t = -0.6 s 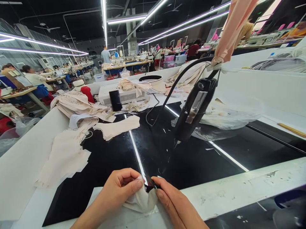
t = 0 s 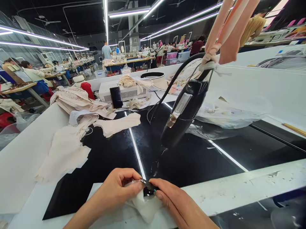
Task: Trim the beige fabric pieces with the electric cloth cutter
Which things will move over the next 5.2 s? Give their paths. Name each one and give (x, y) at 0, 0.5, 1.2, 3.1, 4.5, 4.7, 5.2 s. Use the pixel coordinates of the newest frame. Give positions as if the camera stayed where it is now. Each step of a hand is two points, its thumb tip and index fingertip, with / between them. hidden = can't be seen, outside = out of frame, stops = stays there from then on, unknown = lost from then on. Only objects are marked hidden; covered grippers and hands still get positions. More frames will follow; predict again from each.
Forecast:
teal thread snips: (150, 186) (149, 188) (157, 179) (219, 156) stops
beige fabric piece: (143, 205) (143, 207) (144, 208) (132, 166) (121, 123) (120, 122) (118, 122)
beige fabric piece: (64, 153) (64, 153) (64, 153) (64, 153) (64, 153) (64, 153) (72, 151)
left hand: (145, 184)/(144, 190) (143, 189)/(144, 195) (143, 197)/(142, 201) (120, 161)/(128, 165) (110, 123)/(109, 125) (106, 124)/(105, 125) (66, 138)/(62, 136)
right hand: (157, 186)/(145, 188) (157, 188)/(149, 198) (161, 182)/(151, 175) (132, 153)/(129, 160) (133, 114)/(132, 112) (133, 116)/(131, 114) (122, 133)/(123, 138)

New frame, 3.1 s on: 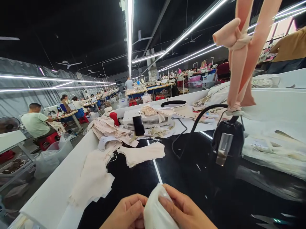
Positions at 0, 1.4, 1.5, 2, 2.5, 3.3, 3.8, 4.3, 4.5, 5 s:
beige fabric piece: (157, 210) (142, 154) stops
beige fabric piece: (93, 176) (93, 176) (93, 176) (95, 177) (96, 177) (136, 205) (149, 206) (142, 210) (135, 212) (138, 222)
left hand: (143, 201)/(152, 210) (131, 152)/(130, 153) (128, 152)/(126, 153) (93, 162)/(90, 160) (98, 158)/(95, 161) unknown
right hand: (156, 193)/(153, 203) (155, 145)/(153, 142) (155, 146)/(152, 144) (144, 166)/(145, 172) (138, 188)/(139, 195) (140, 178)/(139, 189) (141, 179)/(145, 186) (144, 179)/(140, 194) (146, 194)/(143, 215) outside

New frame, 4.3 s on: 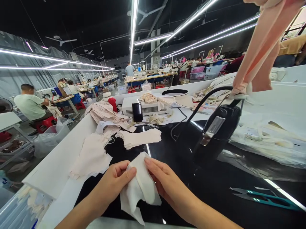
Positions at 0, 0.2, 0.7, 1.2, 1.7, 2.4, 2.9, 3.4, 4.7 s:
beige fabric piece: (140, 183) (133, 184) (135, 192) (146, 200) (143, 205) (140, 186) (139, 186) (141, 188) (130, 186)
black electric cloth cutter: (218, 134) (218, 134) (218, 134) (218, 134) (218, 134) (218, 134) (218, 134) (218, 134) (189, 154)
left hand: (138, 167)/(138, 179) (133, 162)/(131, 176) (135, 164)/(125, 179) (144, 189)/(146, 196) (114, 204)/(124, 209) (137, 188)/(150, 187) (144, 193)/(153, 189) (146, 200)/(155, 196) (162, 200)/(162, 207)
right hand: (143, 158)/(138, 171) (144, 170)/(140, 187) (147, 210)/(149, 213) (157, 170)/(152, 171) (161, 173)/(162, 178) (156, 163)/(149, 163) (171, 194)/(157, 198) (240, 171)/(276, 147) (178, 182)/(177, 153)

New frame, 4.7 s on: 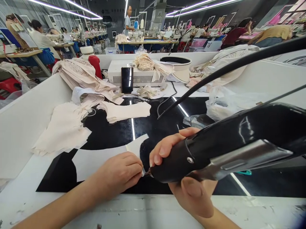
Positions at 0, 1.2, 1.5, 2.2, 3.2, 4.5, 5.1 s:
beige fabric piece: (112, 159) (113, 158) (112, 158) (112, 159) (112, 160) (115, 163) (110, 173)
left hand: (144, 172)/(143, 177) (136, 175)/(144, 173) (137, 176)/(143, 173) (138, 178)/(144, 174) (138, 179)/(144, 176) (136, 183)/(140, 180) (146, 171)/(151, 170)
right hand: (189, 185)/(184, 135) (184, 187)/(183, 135) (179, 180)/(182, 136) (181, 178)/(182, 136) (173, 168)/(181, 136) unknown

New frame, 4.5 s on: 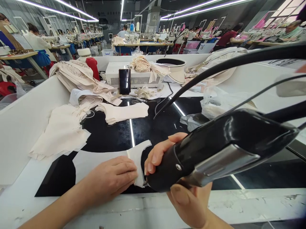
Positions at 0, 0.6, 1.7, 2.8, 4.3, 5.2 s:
beige fabric piece: (114, 162) (110, 172) (104, 170) (105, 172) stops
black electric cloth cutter: hidden (212, 115) (198, 117) (212, 126) (203, 119) (213, 125)
left hand: (135, 180)/(139, 178) (144, 169)/(149, 168) (145, 165)/(150, 160) (138, 166)/(145, 163) (135, 166)/(142, 164) (135, 167)/(142, 163)

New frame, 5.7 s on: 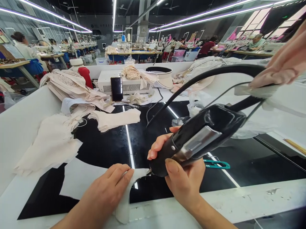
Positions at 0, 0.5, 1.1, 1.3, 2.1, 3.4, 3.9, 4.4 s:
beige fabric piece: (98, 181) (96, 177) (100, 179) (99, 181) (101, 182) (103, 183) (104, 186) (106, 188)
black electric cloth cutter: (197, 137) (200, 142) (199, 141) (190, 135) (167, 131) (180, 138) (177, 141) (174, 141)
left hand: (115, 181)/(134, 172) (112, 178)/(130, 173) (133, 189)/(135, 174) (134, 194)/(136, 176) (137, 199)/(139, 180) (132, 207)/(132, 188) (134, 209)/(134, 191) (126, 206)/(133, 191)
right hand: (165, 156)/(171, 135) (162, 161)/(171, 146) (163, 162)/(170, 145) (159, 154)/(165, 137) (142, 149)/(150, 135) (144, 164)/(153, 136) (143, 164)/(152, 140) (141, 165)/(151, 145)

